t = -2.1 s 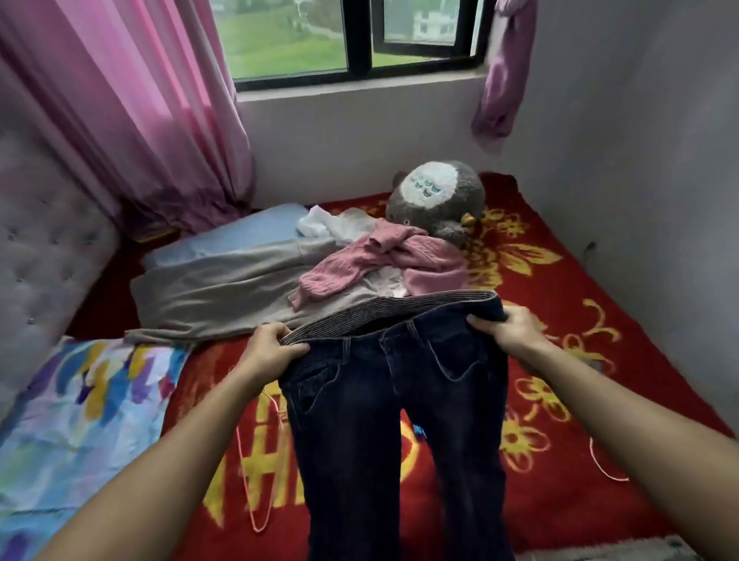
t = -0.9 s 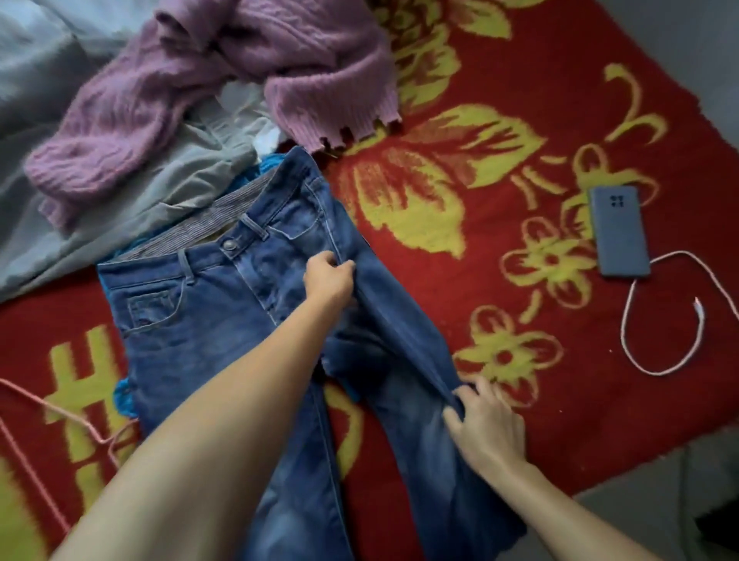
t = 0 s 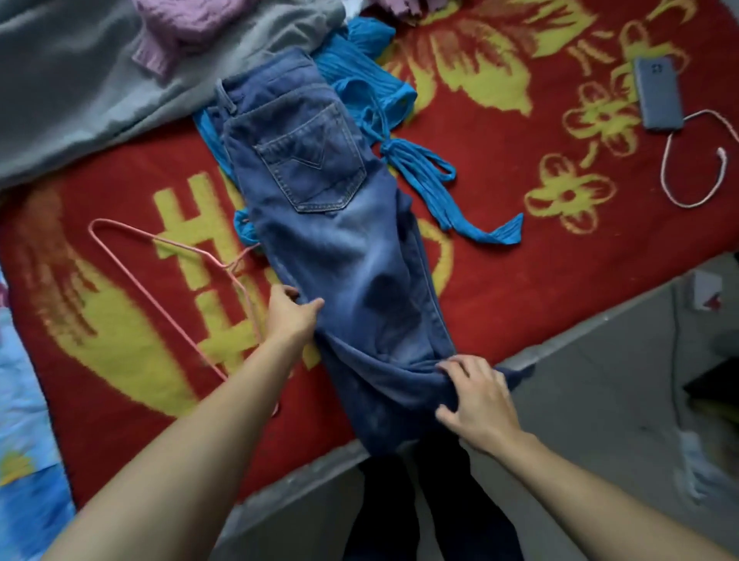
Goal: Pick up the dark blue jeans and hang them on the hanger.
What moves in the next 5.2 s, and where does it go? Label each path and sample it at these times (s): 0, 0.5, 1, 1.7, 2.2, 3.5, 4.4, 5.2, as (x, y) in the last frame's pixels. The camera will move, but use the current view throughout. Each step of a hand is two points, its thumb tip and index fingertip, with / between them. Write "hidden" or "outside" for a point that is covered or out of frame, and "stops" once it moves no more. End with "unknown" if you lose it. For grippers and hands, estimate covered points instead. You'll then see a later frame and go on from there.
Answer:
dark blue jeans: (352, 266) (367, 272) (365, 277) (365, 277) (365, 277) (344, 238) (344, 220) (332, 285)
pink wire hanger: (194, 295) (194, 295) (194, 295) (194, 295) (143, 211) (274, 80) (351, 155) (362, 255)
left hand: (322, 301)/(299, 297) (383, 349)/(384, 324) (308, 401)/(303, 386) (159, 417)/(155, 413) (160, 355)/(161, 350) (258, 170)/(259, 162) (273, 100)/(254, 79) (211, 256)/(203, 251)
right hand: (439, 410)/(438, 370) (556, 463)/(567, 455) (451, 514)/(444, 490) (215, 308)/(253, 279) (121, 136)/(142, 179) (318, 62)/(307, 65) (361, 155)/(349, 163) (342, 249)/(346, 257)

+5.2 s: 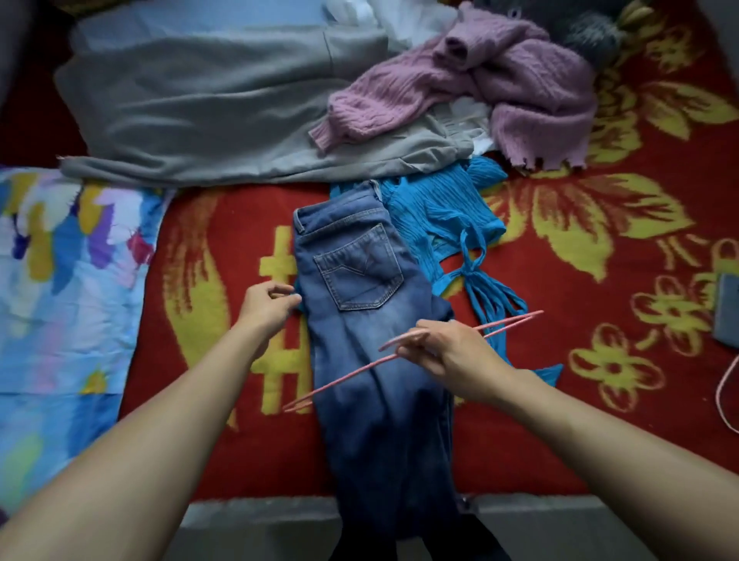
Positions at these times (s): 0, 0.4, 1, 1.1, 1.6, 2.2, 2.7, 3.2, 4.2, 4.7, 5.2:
dark blue jeans: (375, 359) (357, 471) hidden hidden hidden hidden hidden hidden hidden hidden hidden
left hand: (300, 299)/(296, 292) (247, 383)/(251, 398) unknown
right hand: (397, 348)/(397, 350) (383, 354)/(406, 376) unknown

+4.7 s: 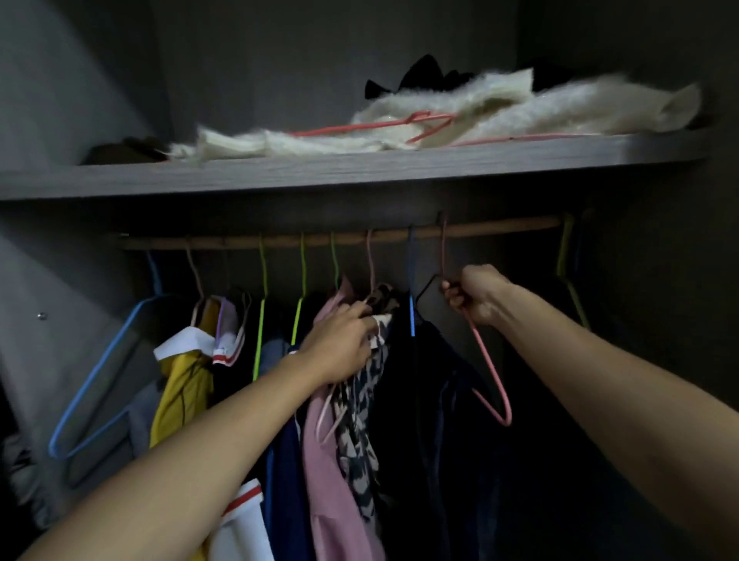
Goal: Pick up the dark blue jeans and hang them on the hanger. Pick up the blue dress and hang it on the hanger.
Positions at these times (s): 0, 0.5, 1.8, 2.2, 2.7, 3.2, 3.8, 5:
pink wire hanger: (462, 335) (477, 347) (477, 347) hidden hidden hidden hidden hidden
green wire hanger: (568, 283) (577, 264) outside hidden hidden hidden hidden hidden
left hand: (368, 340)/(376, 329) (417, 313)/(420, 300) outside unknown
right hand: (459, 289)/(445, 282) (564, 294)/(568, 271) unknown

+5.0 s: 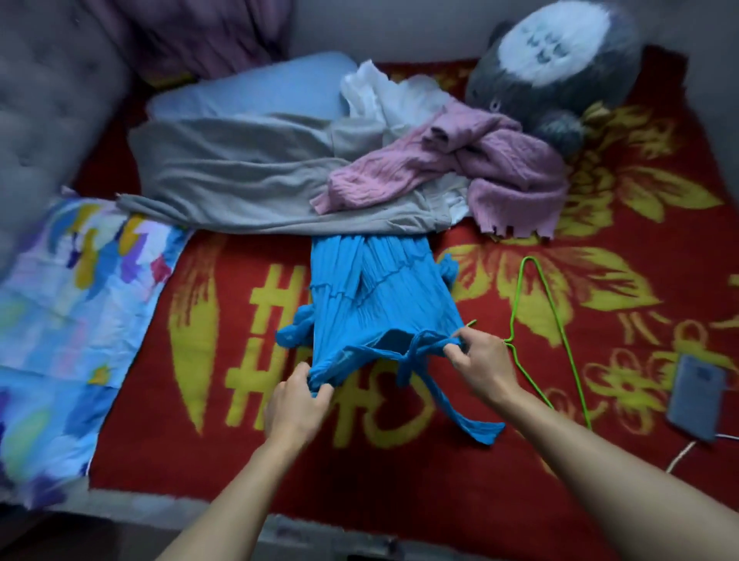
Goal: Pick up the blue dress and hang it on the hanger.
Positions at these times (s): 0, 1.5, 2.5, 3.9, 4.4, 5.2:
green wire hanger: (543, 341) (543, 341) (543, 341) (543, 341) (543, 341) (535, 280)
blue dress: (375, 307) hidden hidden outside (459, 477) (441, 422)

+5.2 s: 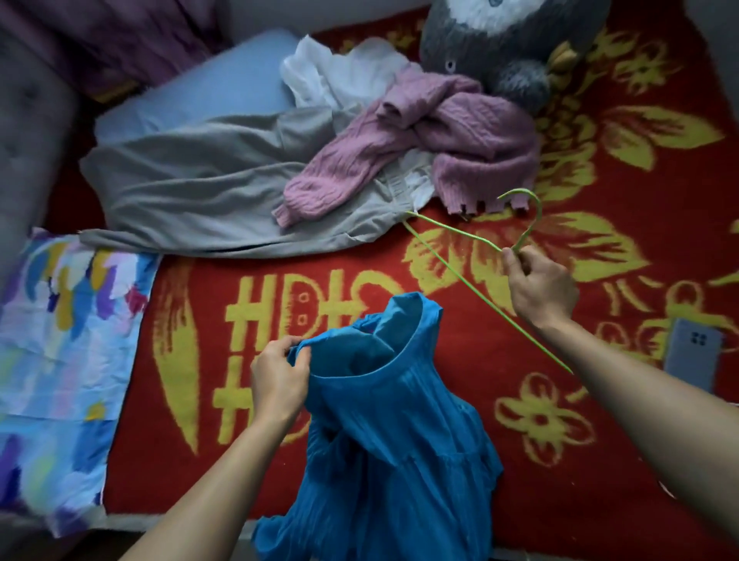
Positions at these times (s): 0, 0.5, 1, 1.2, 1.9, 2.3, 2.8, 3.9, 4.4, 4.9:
green wire hanger: (494, 272) (449, 336) (282, 437) (235, 477) (180, 483) (169, 454) (41, 401) hidden hidden hidden
blue dress: (393, 445) (385, 451) (384, 473) (379, 490) (355, 498) (336, 459) (324, 443) hidden hidden hidden
left hand: (303, 345)/(308, 340) (273, 352)/(278, 348) (261, 435)/(257, 437) (218, 483)/(204, 481) (75, 530)/(67, 535) (102, 472)/(85, 486) outside unknown
right hand: (506, 248)/(520, 271) (434, 293)/(497, 309) (361, 359)/(386, 353) (368, 389)/(367, 392) (329, 400)/(333, 404) (367, 349)/(368, 359) (273, 336)/(363, 295) unknown

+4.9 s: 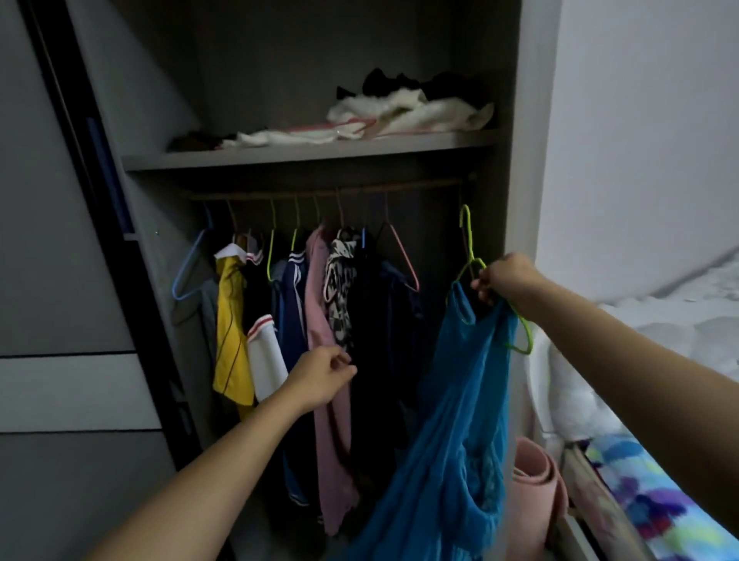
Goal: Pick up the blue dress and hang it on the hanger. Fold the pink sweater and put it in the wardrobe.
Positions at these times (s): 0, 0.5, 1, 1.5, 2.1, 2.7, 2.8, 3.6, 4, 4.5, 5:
green wire hanger: (483, 289) (429, 214) (414, 242) (411, 243) (411, 243) hidden hidden hidden hidden hidden hidden
blue dress: (456, 440) (431, 330) (426, 345) (409, 369) (409, 369) hidden hidden hidden hidden hidden hidden
left hand: (354, 368)/(349, 366) (353, 278)/(350, 273) (341, 270)/(342, 268) (358, 276)/(361, 274) (502, 364)/(500, 363) outside outside outside outside outside outside
right hand: (492, 278)/(480, 283) (425, 200)/(420, 209) (412, 239)/(411, 249) (414, 242)/(411, 241) (632, 369)/(624, 373) unknown

